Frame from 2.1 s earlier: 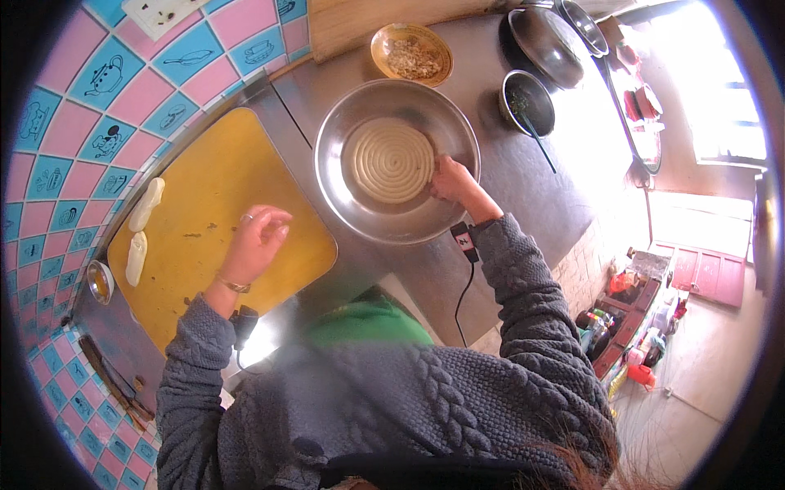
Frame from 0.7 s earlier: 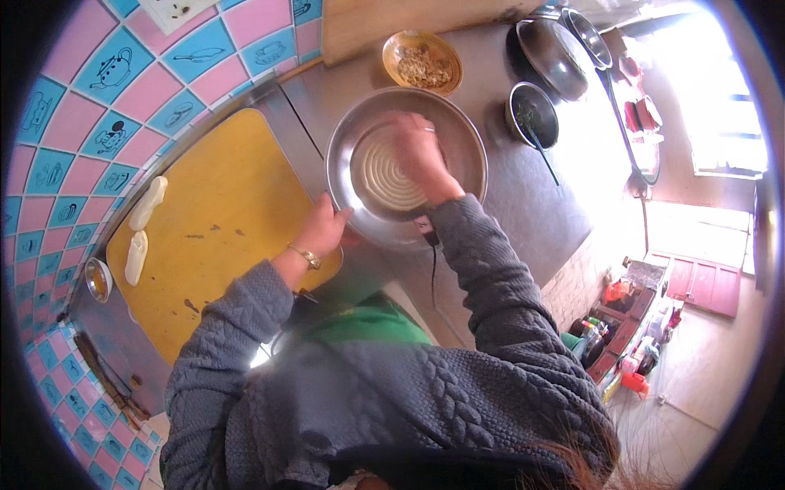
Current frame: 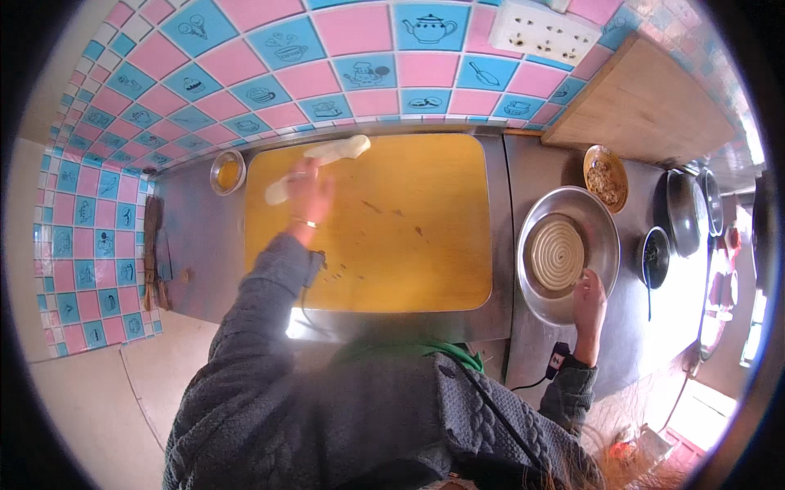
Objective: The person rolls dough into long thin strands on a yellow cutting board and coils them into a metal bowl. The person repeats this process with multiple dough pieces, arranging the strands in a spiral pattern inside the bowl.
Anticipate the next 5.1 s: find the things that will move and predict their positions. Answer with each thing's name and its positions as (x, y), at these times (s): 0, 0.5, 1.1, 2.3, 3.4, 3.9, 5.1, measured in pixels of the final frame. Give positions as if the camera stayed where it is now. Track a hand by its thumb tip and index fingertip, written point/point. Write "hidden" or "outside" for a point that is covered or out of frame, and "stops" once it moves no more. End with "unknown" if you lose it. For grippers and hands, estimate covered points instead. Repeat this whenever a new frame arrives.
dough piece rolled into a strand: (282, 189) (329, 227) (321, 274) (334, 218) (337, 215) (341, 217) (374, 221)
left hand: (329, 178)/(318, 161) (336, 241)/(329, 223) (350, 307)/(345, 263) (318, 196)/(308, 169) (283, 211)/(269, 185) (279, 203)/(268, 178) (367, 228)/(365, 194)
right hand: (581, 283)/(585, 270) (372, 242)/(369, 208) (334, 300)/(336, 268) (392, 200)/(407, 174) (431, 197)/(449, 172) (452, 189)/(474, 168) (430, 195)/(447, 167)

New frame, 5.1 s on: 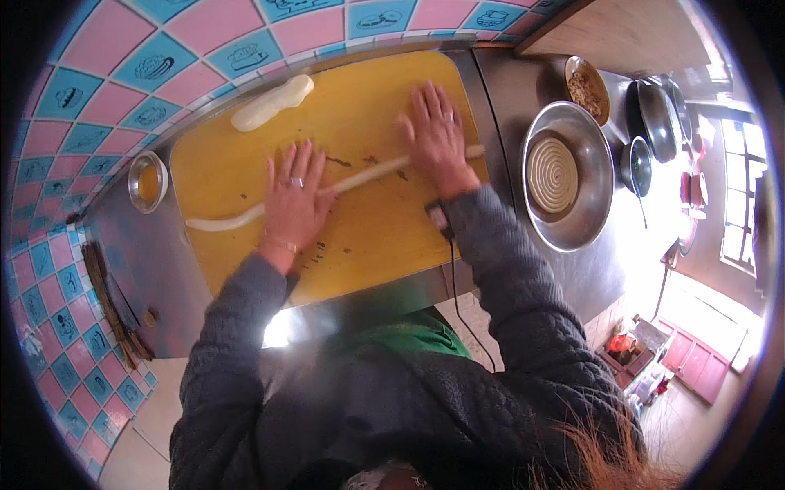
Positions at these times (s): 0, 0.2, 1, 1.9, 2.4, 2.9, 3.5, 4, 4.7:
dough piece rolled into a strand: (348, 184) (349, 233) (256, 168) (268, 257) (262, 256) (256, 249) (263, 247) (269, 249) (292, 253)
left hand: (331, 190)/(319, 150) (337, 266)/(337, 230) (164, 184)/(154, 165) (375, 241)/(345, 193) (329, 260)/(312, 224) (324, 236)/(306, 202) (322, 236)/(307, 202) (332, 203)/(304, 171) (371, 248)/(355, 209)
right hand: (397, 131)/(412, 94) (417, 239)/(430, 196) (388, 191)/(378, 172) (353, 248)/(346, 210) (392, 195)/(411, 156) (409, 155)/(436, 122) (434, 128)/(461, 97) (405, 147)/(419, 118) (430, 228)/(440, 186)

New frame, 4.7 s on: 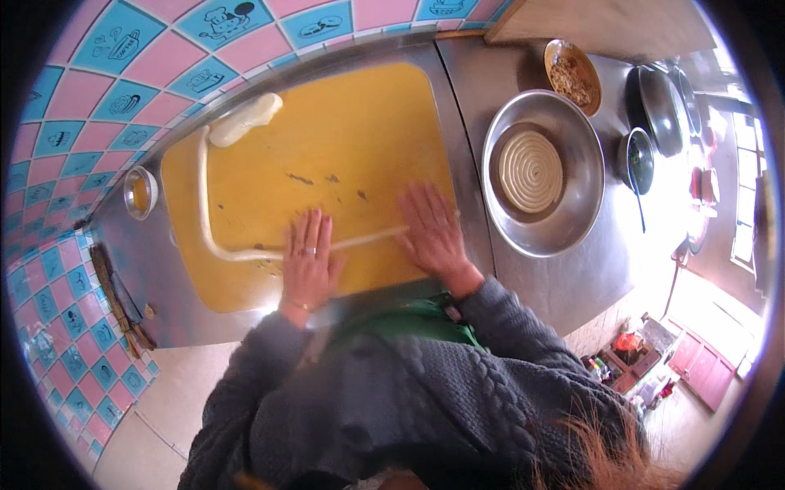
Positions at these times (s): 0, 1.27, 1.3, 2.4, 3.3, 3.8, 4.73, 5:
dough piece rolled into a strand: (260, 255) (234, 252) (233, 252) (230, 242) (234, 238) (284, 223) (300, 226) (331, 248)
left hand: (338, 249)/(321, 212) (290, 259)/(282, 234) (283, 253)/(277, 232) (220, 256)/(217, 248) (218, 247)/(218, 235) (274, 241)/(273, 217) (345, 219)/(320, 178) (341, 276)/(321, 234)
right hand: (396, 230)/(403, 187) (321, 206)/(314, 170) (317, 185)/(311, 149) (274, 181)/(277, 141) (331, 218)/(326, 205) (391, 146)/(378, 137) (349, 205)/(345, 164) (380, 237)/(377, 197)

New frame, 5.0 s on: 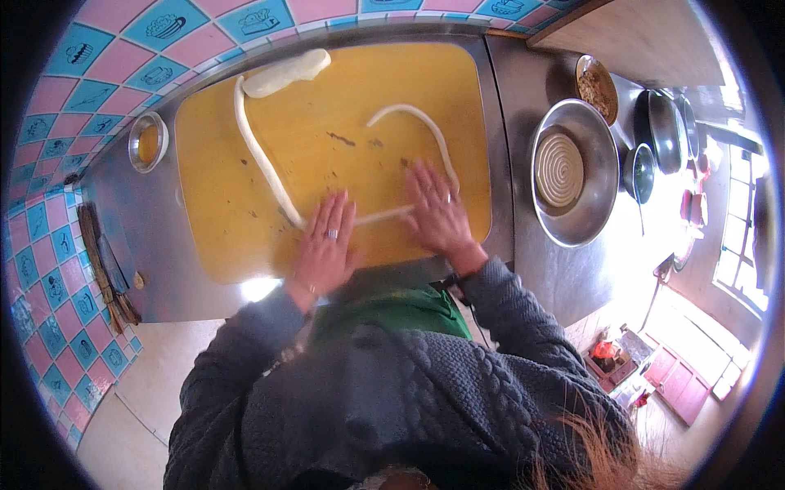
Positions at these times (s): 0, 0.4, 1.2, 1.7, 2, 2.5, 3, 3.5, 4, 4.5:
dough piece rolled into a strand: (358, 220) (316, 194) (297, 209) (297, 208) (298, 216) (308, 225) (313, 227) (324, 184) (365, 193) (388, 192)
left hand: (364, 250)/(349, 205) (286, 176)/(292, 147) (234, 241)/(228, 234) (227, 232)/(223, 213) (323, 198)/(299, 153) (293, 251)/(281, 211) (277, 270)/(262, 234) (243, 215)/(249, 192) (321, 206)/(297, 162) (302, 237)/(284, 196)
right hand: (408, 214)/(411, 173) (329, 178)/(331, 131) (343, 186)/(348, 144) (357, 198)/(362, 154) (289, 214)/(287, 171) (324, 229)/(321, 188) (359, 235)/(354, 196) (444, 206)/(439, 193) (290, 223)/(280, 181) (318, 227)/(317, 184)

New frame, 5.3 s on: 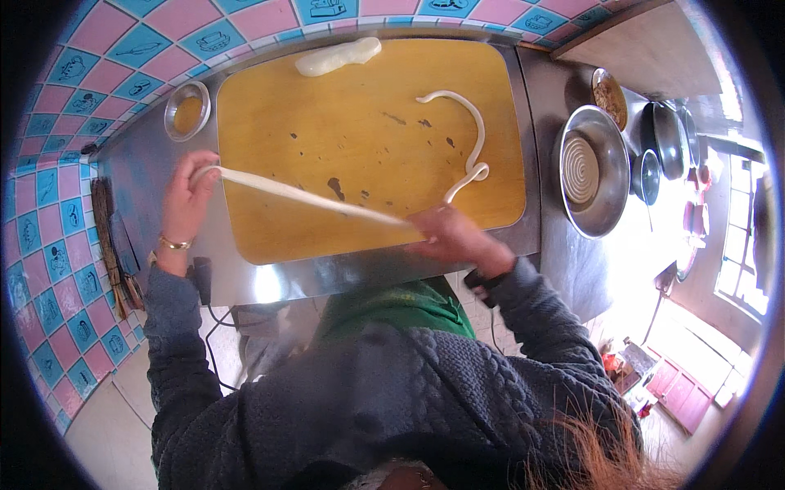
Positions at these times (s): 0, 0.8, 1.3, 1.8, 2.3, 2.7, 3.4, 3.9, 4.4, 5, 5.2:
dough piece rolled into a strand: (399, 222) (439, 176) (393, 170) (417, 217) (448, 152) (443, 164) (460, 176) (428, 141) (428, 148) (434, 143) (435, 149)
left hand: (227, 178)/(224, 166) (320, 193)/(301, 154) (269, 180)/(246, 147) (255, 234)/(264, 215) (327, 171)/(310, 140) (330, 176)/(302, 138) (283, 232)/(262, 196) (266, 133)/(255, 103) (271, 167)/(247, 139) (302, 123)/(279, 98) (355, 190)/(334, 149)
right hand: (421, 239)/(414, 217) (371, 179)/(376, 138) (402, 158)/(411, 121) (436, 220)/(436, 213) (348, 159)/(346, 120) (340, 169)/(341, 130) (400, 197)/(405, 152) (305, 130)/(306, 95) (296, 155)/(301, 116) (328, 129)/(331, 95) (361, 194)/(359, 153)

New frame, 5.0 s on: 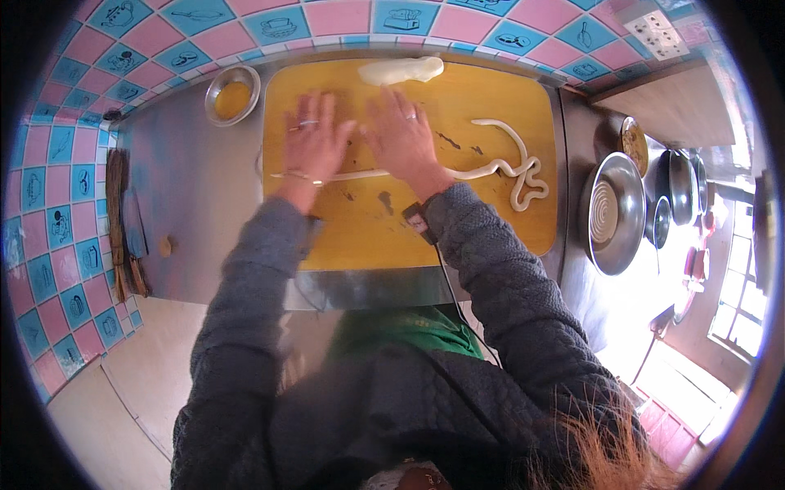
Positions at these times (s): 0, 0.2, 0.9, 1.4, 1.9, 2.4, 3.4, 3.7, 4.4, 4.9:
dough piece rolled into a strand: (478, 171) (480, 178) (492, 197) (496, 212) (495, 214) (487, 212) (484, 217) (481, 164) (484, 199) (475, 212)
left hand: (352, 131)/(330, 101) (398, 207)/(382, 163) (330, 184)/(310, 148) (359, 220)/(363, 181) (333, 202)/(324, 162) (377, 245)/(387, 210) (276, 219)/(285, 210) (268, 230)/(275, 219) (364, 217)/(362, 190) (301, 270)/(300, 261)
right hand: (375, 142)/(384, 108) (402, 212)/(406, 171) (423, 211)/(437, 170) (424, 227)/(431, 189) (430, 229)/(448, 190) (402, 251)/(411, 208) (413, 241)/(429, 195) (402, 155)/(424, 120) (422, 221)/(437, 179) (415, 244)/(429, 197)

